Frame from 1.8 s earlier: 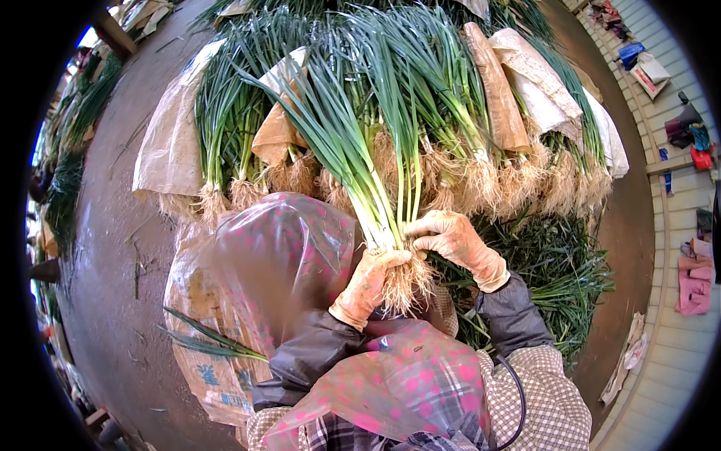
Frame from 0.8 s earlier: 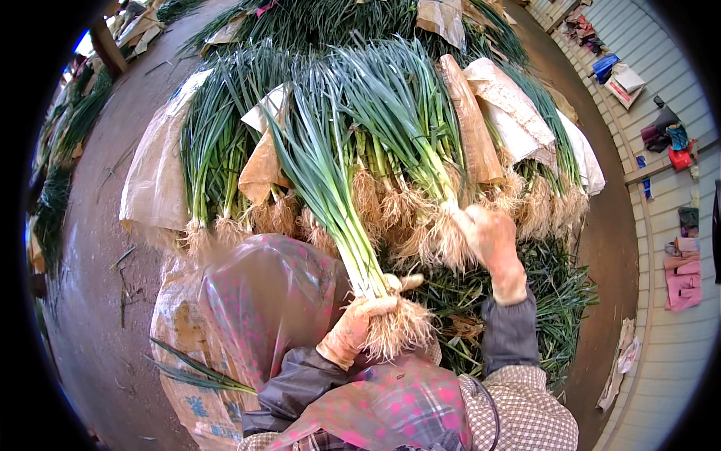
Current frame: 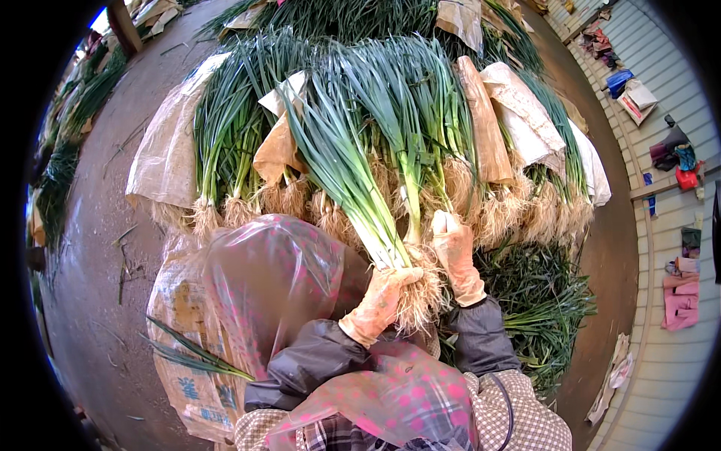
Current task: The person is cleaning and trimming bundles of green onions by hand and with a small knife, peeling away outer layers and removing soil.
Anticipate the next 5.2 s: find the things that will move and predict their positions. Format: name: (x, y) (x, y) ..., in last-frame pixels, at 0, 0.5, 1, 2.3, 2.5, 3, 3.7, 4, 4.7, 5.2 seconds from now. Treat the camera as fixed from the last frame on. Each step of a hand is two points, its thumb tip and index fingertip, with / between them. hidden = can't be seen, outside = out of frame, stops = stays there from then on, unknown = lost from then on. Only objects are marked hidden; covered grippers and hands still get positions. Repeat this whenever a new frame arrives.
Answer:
bunch of green onions: (355, 192) (330, 193) (319, 191) (323, 203) (342, 202) (335, 198) (328, 203) (328, 210) (340, 206) (342, 207)
green onion with thick stalk: (410, 175) (395, 161) (379, 164) (381, 183) (370, 206) (370, 178) (350, 190) (349, 196) hidden hidden
left hand: (418, 270)/(419, 260) (394, 265)/(399, 254) (359, 270)/(375, 247) (354, 299)/(366, 282) (377, 290)/(384, 276) (383, 278)/(391, 260) (359, 293)/(382, 273) (356, 300)/(373, 282) (376, 288)/(389, 273) (383, 298)/(394, 280)
right hand: (427, 211)/(428, 209) (469, 206)/(462, 201) (568, 236)/(559, 238) (386, 189)/(366, 187) (402, 213)/(392, 223) (419, 270)/(416, 269) (392, 263)/(381, 239) (394, 267)/(385, 263) (473, 269)/(481, 258) (401, 251)/(405, 248)

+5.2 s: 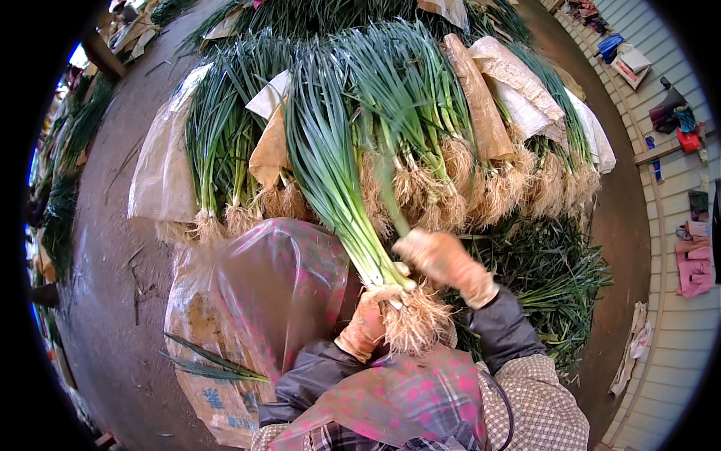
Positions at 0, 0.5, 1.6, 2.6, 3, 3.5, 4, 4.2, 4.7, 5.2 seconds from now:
forked green onion: hidden (438, 137) (404, 179) (416, 181) (406, 187) (422, 189) (404, 184) (396, 182) hidden hidden
left hand: (394, 291)/(404, 271) (382, 287)/(395, 258) (377, 279)/(386, 253) (386, 276)/(390, 252) (377, 274)/(385, 252) (386, 283)/(394, 260) (391, 278)/(400, 263) (385, 283)/(399, 264) (394, 283)/(413, 264) (401, 296)/(407, 278)
right hand: (408, 241)/(412, 238) (469, 208)/(477, 207) (534, 258)/(520, 265) (461, 285)/(464, 282) (406, 264)/(399, 263) (424, 237)/(395, 228) (416, 248)/(408, 244) (411, 253)/(396, 244) (432, 253)/(422, 253) (437, 242)/(439, 220)

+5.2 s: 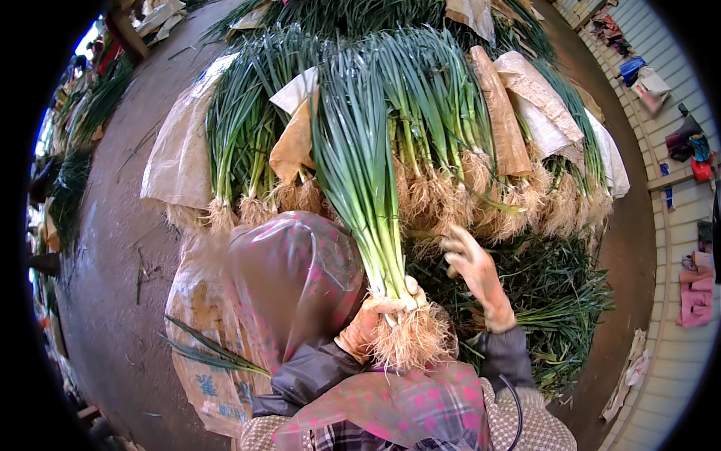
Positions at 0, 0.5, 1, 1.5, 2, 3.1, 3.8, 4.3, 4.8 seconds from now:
bunch of green onions: (370, 214) (342, 197) (346, 211) (356, 207) (369, 217) (381, 194) (344, 188) (345, 195) (361, 201)
green onion with broad leaves: hidden (432, 130) (440, 166) (465, 185) (465, 185) (439, 167) (421, 175) (420, 187) (424, 193)
left hand: (407, 307)/(415, 288) (411, 303)/(421, 274) (406, 312)/(430, 278) (413, 301)/(417, 287) (413, 305)/(420, 291) (422, 270)/(434, 255) (365, 269)/(382, 246) (371, 268)/(385, 249) (391, 275)/(402, 257)
right hand: (448, 255)/(451, 233) (456, 175)/(470, 180) (482, 222)/(485, 237) (550, 267)/(542, 268) (492, 306)/(500, 298) (435, 197)/(430, 211) (512, 218)/(488, 195) (413, 275)/(414, 268) (529, 299)/(534, 299)

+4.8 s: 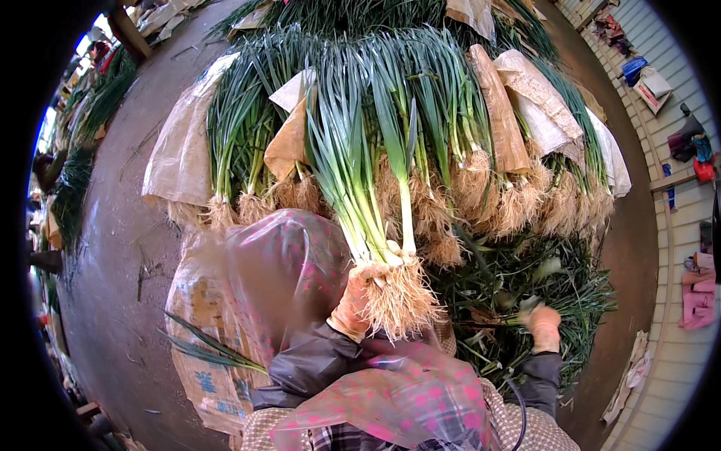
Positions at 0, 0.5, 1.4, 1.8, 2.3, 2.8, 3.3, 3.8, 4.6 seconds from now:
bunch of green onions: (353, 194) (351, 206) (355, 217) (358, 213) (355, 214) (363, 212) (359, 209) stops
green onion with broad leaves: (402, 175) (417, 186) hidden hidden hidden hidden hidden hidden hidden
twin-stalk green onion: hidden hidden hidden (446, 169) (429, 199) (430, 194) (426, 190) (428, 188) (421, 177)
left hand: (383, 267)/(394, 249) (384, 281)/(396, 269) (388, 310)/(403, 297) (394, 298)/(412, 271) (379, 293)/(403, 263) (389, 294)/(410, 264) (396, 283)/(409, 254) (379, 283)/(400, 253) (403, 286)/(413, 260)
right hand: (526, 292)/(532, 292) (411, 238)/(404, 254) (399, 245)/(406, 216) (452, 246)/(455, 239) (558, 202)/(543, 204) (432, 213)/(433, 220) (458, 309)/(453, 308) (426, 231)/(407, 228) (402, 191)/(419, 199)

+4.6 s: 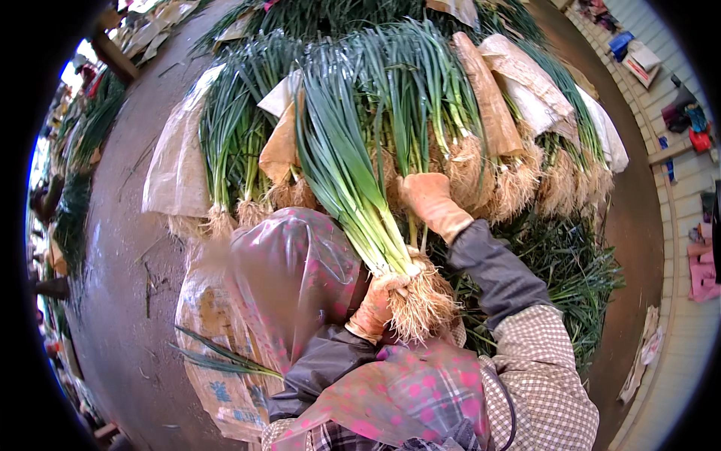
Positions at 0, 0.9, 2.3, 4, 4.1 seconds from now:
twin-stalk green onion: (416, 169) (414, 184) (425, 187) (428, 184) (427, 180)
left hand: (405, 278)/(414, 252) (389, 282)/(404, 250) (400, 278)/(409, 255) (392, 279)/(406, 260) (390, 281)/(407, 261)
right hand: (398, 185)/(416, 192) (420, 216)/(423, 218) (438, 233)/(439, 228) (415, 261)/(399, 245) (411, 261)/(399, 247)

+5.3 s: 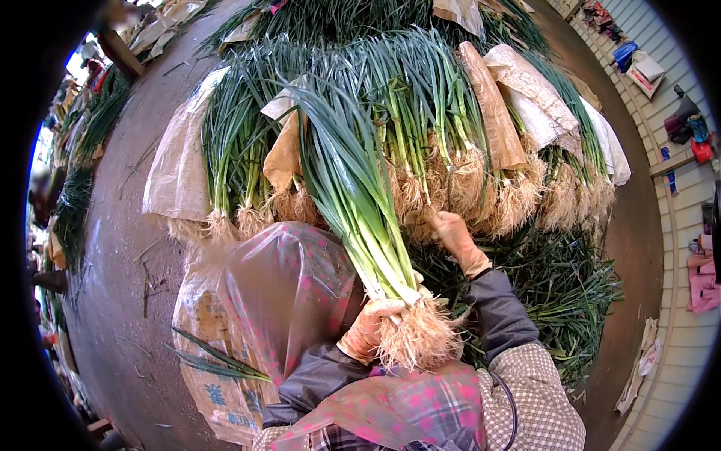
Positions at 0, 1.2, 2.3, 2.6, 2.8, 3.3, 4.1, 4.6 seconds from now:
slender green onion: (418, 158) (408, 207) (412, 206) (411, 201) (411, 197) (421, 205) (412, 199) (413, 203)
left hand: (398, 306)/(419, 278) (388, 297)/(403, 270) (399, 294)/(411, 272) (404, 293)/(414, 278) (402, 291)/(414, 280) (393, 295)/(405, 276) stops
right hand: (427, 216)/(424, 220) (421, 274)/(425, 274) (437, 246)/(426, 249) (407, 245)/(426, 238) (406, 218)/(420, 219) (439, 277)/(442, 288) (409, 209)/(407, 209) (439, 267)/(433, 276)

